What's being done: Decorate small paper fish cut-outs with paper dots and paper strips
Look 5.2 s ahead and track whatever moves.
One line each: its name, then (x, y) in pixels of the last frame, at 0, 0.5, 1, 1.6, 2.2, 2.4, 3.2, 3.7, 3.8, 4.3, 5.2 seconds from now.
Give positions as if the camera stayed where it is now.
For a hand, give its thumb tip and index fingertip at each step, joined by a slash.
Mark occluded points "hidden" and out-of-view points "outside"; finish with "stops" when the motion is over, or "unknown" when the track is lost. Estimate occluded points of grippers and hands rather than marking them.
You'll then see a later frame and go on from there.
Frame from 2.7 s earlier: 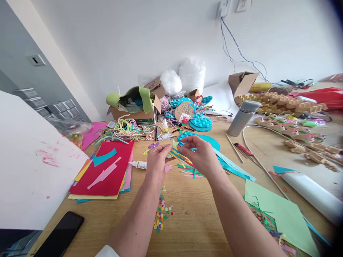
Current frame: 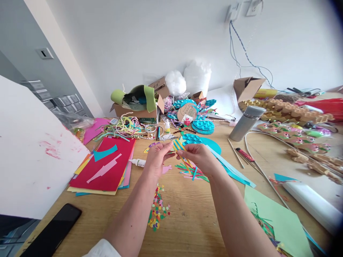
light green paper fish with yellow and blue strips: (177, 146) (178, 147) (179, 152) (180, 155) (167, 146) (167, 143) (165, 139) (172, 143) (170, 143) (197, 161) (178, 152)
red-handled scissors: hidden hidden hidden hidden outside outside outside outside outside hidden (191, 183)
left hand: (174, 142)/(175, 145) (176, 142)/(177, 149) (181, 153)/(179, 153) (185, 160)/(181, 159) (173, 148)/(167, 145) (171, 144)/(165, 142) (169, 142)/(160, 143) (175, 144)/(169, 142) (174, 144)/(168, 142) (199, 162)/(193, 161) (182, 153)/(176, 153)
right hand: (176, 151)/(178, 159) (175, 154)/(180, 162) (175, 158)/(185, 164) (179, 160)/(187, 166) (277, 125)/(256, 132) outside/(335, 140) outside outside unknown

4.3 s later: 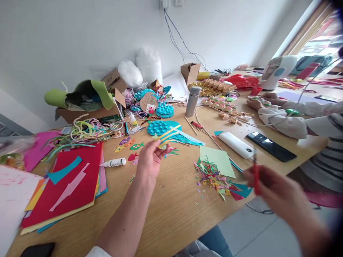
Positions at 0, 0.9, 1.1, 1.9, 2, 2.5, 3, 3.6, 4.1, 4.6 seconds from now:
light green paper fish with yellow and blue strips: (160, 141) (144, 139) (149, 141) (151, 141) stops
red-handled scissors: (256, 175) (158, 159) (161, 159) stops
left hand: (161, 140)/(157, 142) (147, 139)/(143, 141) (152, 141)/(147, 143) (154, 141)/(149, 143) stops
right hand: (245, 172)/(241, 177) (153, 162)/(160, 168) (155, 162)/(161, 167) (156, 162)/(162, 167) (156, 162)/(162, 167) (157, 161)/(162, 166) (159, 161)/(162, 166) stops

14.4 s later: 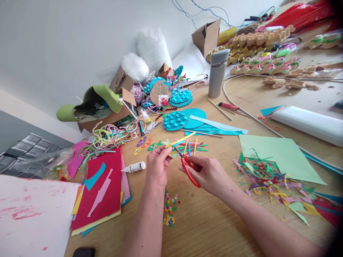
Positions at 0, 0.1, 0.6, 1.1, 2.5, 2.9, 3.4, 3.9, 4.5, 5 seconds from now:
light green paper fish with yellow and blue strips: (170, 146) (170, 146) (170, 147) (171, 146) (172, 148) (171, 148) (184, 154) (188, 154) (188, 153) (186, 152)
red-handled scissors: (186, 166) (186, 166) (187, 166) (187, 166) (187, 166) (188, 166) (204, 154) stops
left hand: (174, 148)/(171, 147) (174, 147)/(170, 146) (174, 148)/(171, 147) (174, 147)/(171, 147) (175, 149)/(171, 149) (175, 149)/(171, 149) (187, 154)/(182, 153) (195, 158)/(189, 154) (192, 157)/(188, 156) (191, 157)/(188, 156)
right hand: (181, 166)/(190, 173) (180, 166)/(189, 173) (179, 166)/(187, 173) (180, 165)/(187, 172) (180, 167)/(188, 173) (181, 166)/(189, 173) (188, 157)/(194, 157) (189, 156)/(196, 153) stops

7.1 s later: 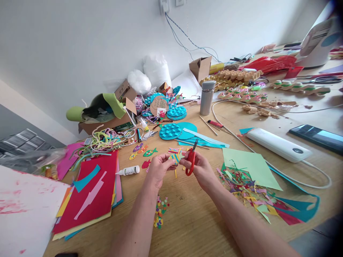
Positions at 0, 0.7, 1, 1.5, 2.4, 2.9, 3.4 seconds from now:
light green paper fish with yellow and blue strips: (176, 158) (178, 159) (177, 158) (166, 153) stops
red-handled scissors: (191, 158) (192, 158) (191, 158) (180, 167) stops
left hand: (179, 159)/(177, 159) (181, 159)/(178, 159) (180, 158)/(177, 157) (170, 152)/(167, 153) (171, 152)/(167, 154) (171, 153)/(167, 154) (172, 155)/(169, 155)
right hand: (179, 161)/(185, 158) (179, 161)/(185, 158) (179, 161)/(184, 159) (172, 167)/(183, 173) stops

